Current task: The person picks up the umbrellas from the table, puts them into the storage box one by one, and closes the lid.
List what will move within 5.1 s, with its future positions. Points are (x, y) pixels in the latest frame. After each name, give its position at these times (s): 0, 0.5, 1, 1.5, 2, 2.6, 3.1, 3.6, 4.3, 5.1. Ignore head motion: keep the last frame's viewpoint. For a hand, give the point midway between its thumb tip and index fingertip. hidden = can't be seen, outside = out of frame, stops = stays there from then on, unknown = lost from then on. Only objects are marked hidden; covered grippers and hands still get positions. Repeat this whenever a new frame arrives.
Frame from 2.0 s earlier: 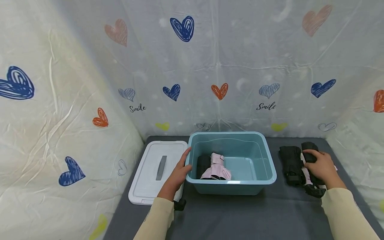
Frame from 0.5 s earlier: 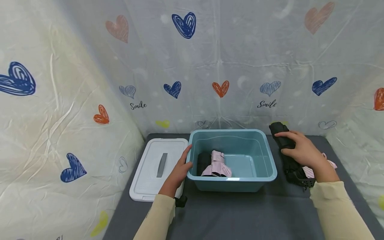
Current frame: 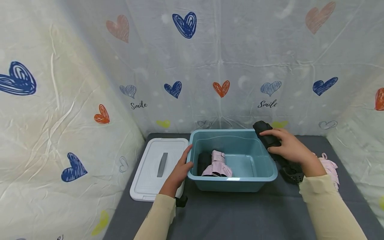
small black folded umbrella: (271, 141) (258, 142) (246, 146) (240, 150) (236, 151) (237, 154) (234, 159) (233, 165) stops
right hand: (251, 141) (239, 142) (227, 144) (221, 149) (219, 152) (221, 155) (221, 157) (221, 152) (227, 149) (246, 139)

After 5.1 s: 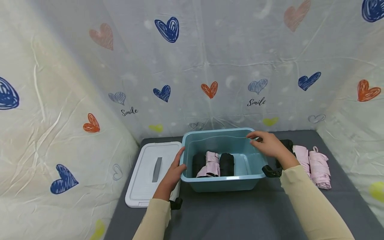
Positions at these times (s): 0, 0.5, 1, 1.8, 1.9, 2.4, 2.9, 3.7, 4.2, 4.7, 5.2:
larger black folded umbrella: (287, 150) (287, 150) (287, 150) (287, 150) (287, 150) (287, 150) (283, 158) (283, 157) (282, 153) (278, 148) (272, 144)
right hand: (236, 138) (248, 134) (254, 139) (261, 149) (262, 150) (263, 153) (263, 153) (265, 151) (262, 146) (261, 142) (257, 138)

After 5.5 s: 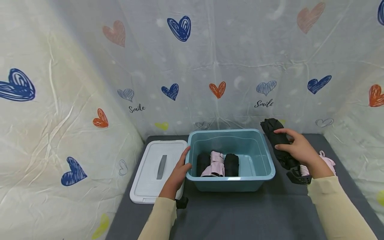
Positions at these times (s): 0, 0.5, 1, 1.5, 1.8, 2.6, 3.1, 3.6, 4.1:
larger black folded umbrella: (279, 144) (270, 142) (259, 142) (249, 142) (245, 144) (239, 150) (240, 153) (241, 156) (243, 162)
right hand: (261, 138) (252, 138) (242, 137) (231, 140) (228, 143) (223, 151) (223, 154) (223, 154) (227, 149)

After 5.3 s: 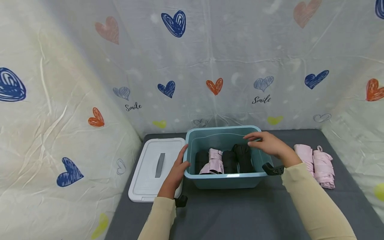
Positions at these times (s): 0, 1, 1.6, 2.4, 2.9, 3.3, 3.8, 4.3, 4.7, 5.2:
pink folded umbrella: (304, 159) (304, 159) (304, 159) (304, 159) (304, 159) (301, 158) (299, 161) (291, 161) (285, 155) (279, 146)
right hand: (234, 140) (261, 140) (273, 146) (283, 154) (283, 156) (281, 158) (280, 159) (277, 157) (271, 150) (267, 142)

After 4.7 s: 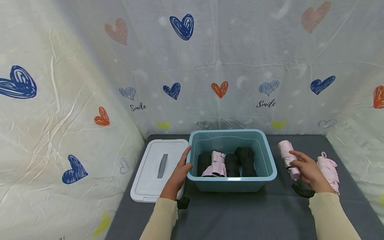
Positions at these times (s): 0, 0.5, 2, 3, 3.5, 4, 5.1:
pink folded umbrella: (289, 159) (284, 150) (255, 144) (244, 151) (242, 152) (239, 163) (239, 163)
right hand: (275, 155) (271, 146) (242, 145) (233, 152) (232, 154) (229, 150) (242, 149)

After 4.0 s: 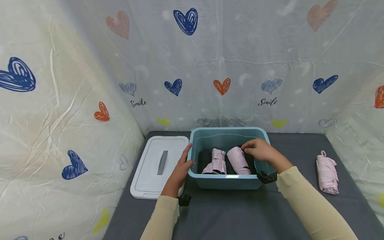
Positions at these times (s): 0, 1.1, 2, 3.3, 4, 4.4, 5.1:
right hand: (231, 148) (244, 147) (264, 141) (287, 149) (294, 157) (300, 162) (304, 168)

